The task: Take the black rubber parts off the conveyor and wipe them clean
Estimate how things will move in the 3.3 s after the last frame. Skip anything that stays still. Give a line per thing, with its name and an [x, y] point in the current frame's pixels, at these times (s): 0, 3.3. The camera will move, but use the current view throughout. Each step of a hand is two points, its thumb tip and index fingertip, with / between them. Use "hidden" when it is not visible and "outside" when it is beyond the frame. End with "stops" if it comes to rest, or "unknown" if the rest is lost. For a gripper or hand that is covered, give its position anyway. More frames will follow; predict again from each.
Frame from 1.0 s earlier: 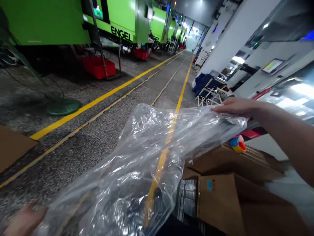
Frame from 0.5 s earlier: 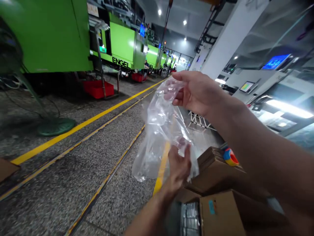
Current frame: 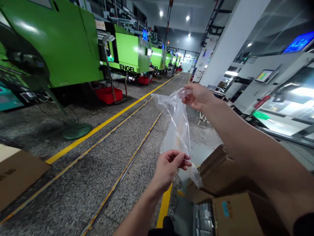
clear plastic bag: [177, 131] [227, 130]
left hand: [183, 153]/[187, 157] [256, 165]/[241, 150]
right hand: [184, 86]/[185, 87] [250, 47]/[221, 43]

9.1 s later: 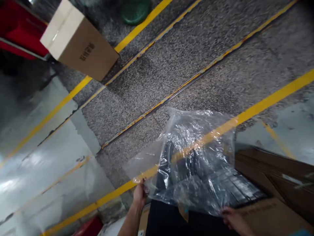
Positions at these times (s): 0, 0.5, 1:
clear plastic bag: [191, 161] [185, 160] [190, 177]
left hand: [145, 178]/[146, 179] [167, 179]/[166, 179] outside

